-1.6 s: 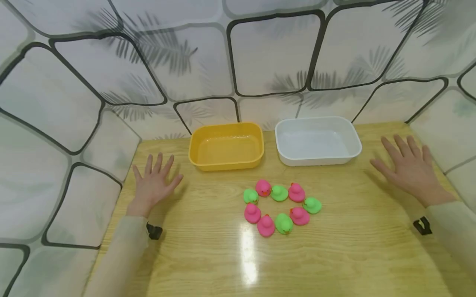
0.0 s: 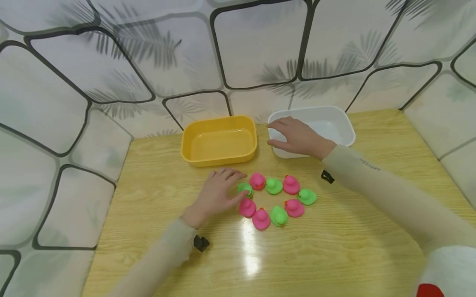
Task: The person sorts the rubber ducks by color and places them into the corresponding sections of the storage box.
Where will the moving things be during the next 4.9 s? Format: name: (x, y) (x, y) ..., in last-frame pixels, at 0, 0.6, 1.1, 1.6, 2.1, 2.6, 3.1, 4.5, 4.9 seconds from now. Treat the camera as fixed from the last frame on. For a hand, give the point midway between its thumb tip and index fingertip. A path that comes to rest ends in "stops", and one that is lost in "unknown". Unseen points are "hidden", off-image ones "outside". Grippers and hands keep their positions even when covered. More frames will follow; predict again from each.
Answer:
pink rubber duck: (248, 208) (248, 208) (247, 207) (236, 202) (220, 175) (216, 152) (215, 143) stops
left hand: (247, 184) (249, 203) (245, 204) (234, 198) (217, 172) (214, 148) (215, 138) (226, 162) (243, 186)
right hand: (268, 135) (254, 138) (253, 136) unknown

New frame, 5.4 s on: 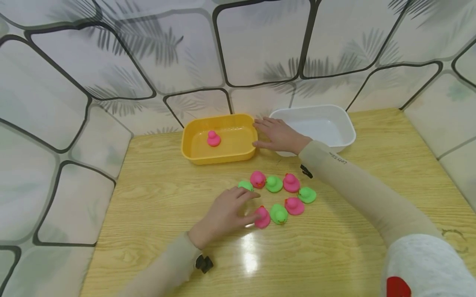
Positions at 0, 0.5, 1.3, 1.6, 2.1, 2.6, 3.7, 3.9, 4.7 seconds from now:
pink rubber duck: (262, 218) (262, 218) (259, 218) (256, 218) (250, 205) (242, 188) (234, 148) (233, 143) (231, 139)
left hand: (260, 207) (264, 217) (262, 214) (259, 214) (252, 202) (244, 185) (236, 144) (234, 139) (231, 136)

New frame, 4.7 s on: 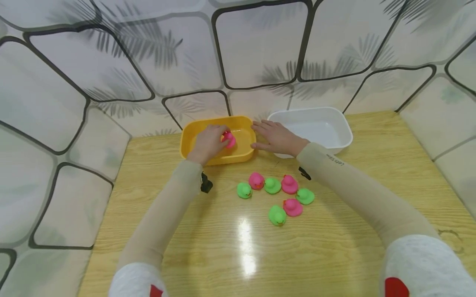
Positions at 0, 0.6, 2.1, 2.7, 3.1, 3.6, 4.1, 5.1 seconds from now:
pink rubber duck: (257, 181) (257, 181) (257, 181) (257, 182) (257, 181) (257, 182) (257, 181) (234, 163)
left hand: (230, 137) (228, 138) (256, 178) (260, 182) (260, 183) (261, 182) (260, 181) (238, 161)

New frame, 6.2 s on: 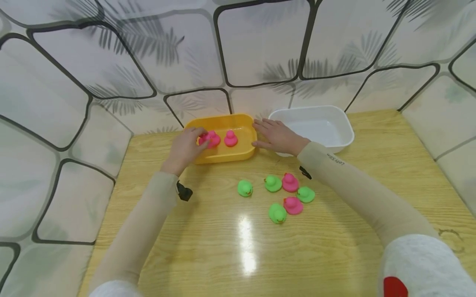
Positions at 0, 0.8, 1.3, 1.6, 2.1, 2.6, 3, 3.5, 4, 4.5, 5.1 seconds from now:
pink rubber duck: (293, 205) (293, 205) (293, 205) (293, 205) (293, 205) (293, 205) (293, 205) (293, 205) (293, 205) (292, 203) (282, 193)
left hand: (209, 139) (203, 141) (205, 144) (214, 148) (241, 165) (269, 188) (283, 196) (295, 198) (295, 200) (294, 198) (282, 188)

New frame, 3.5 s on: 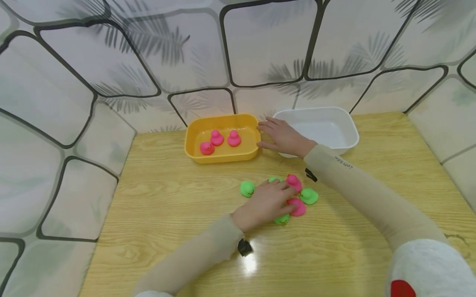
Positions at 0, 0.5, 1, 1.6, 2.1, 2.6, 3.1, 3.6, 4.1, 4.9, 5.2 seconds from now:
pink rubber duck: (297, 207) (297, 206) (295, 205) (286, 194) (272, 179) (253, 163) (236, 151) (223, 142) (224, 144) (224, 148) (224, 148)
left hand: (298, 199) (298, 202) (297, 200) (285, 189) (271, 176) (250, 159) (235, 147) (225, 139) (224, 141) (220, 145) (226, 147)

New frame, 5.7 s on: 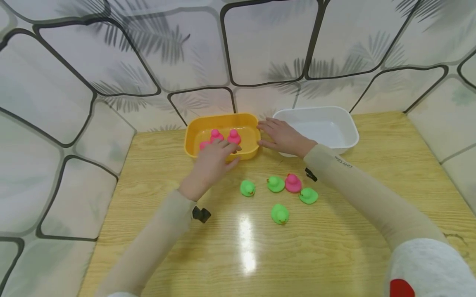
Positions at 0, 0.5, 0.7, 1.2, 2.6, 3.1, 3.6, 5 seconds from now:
pink rubber duck: (293, 183) (293, 183) (293, 183) (293, 183) (294, 184) (295, 183) (284, 181) (250, 149)
left hand: (240, 155) (258, 170) (265, 174) (282, 180) (291, 179) (292, 178) (283, 176) (247, 145)

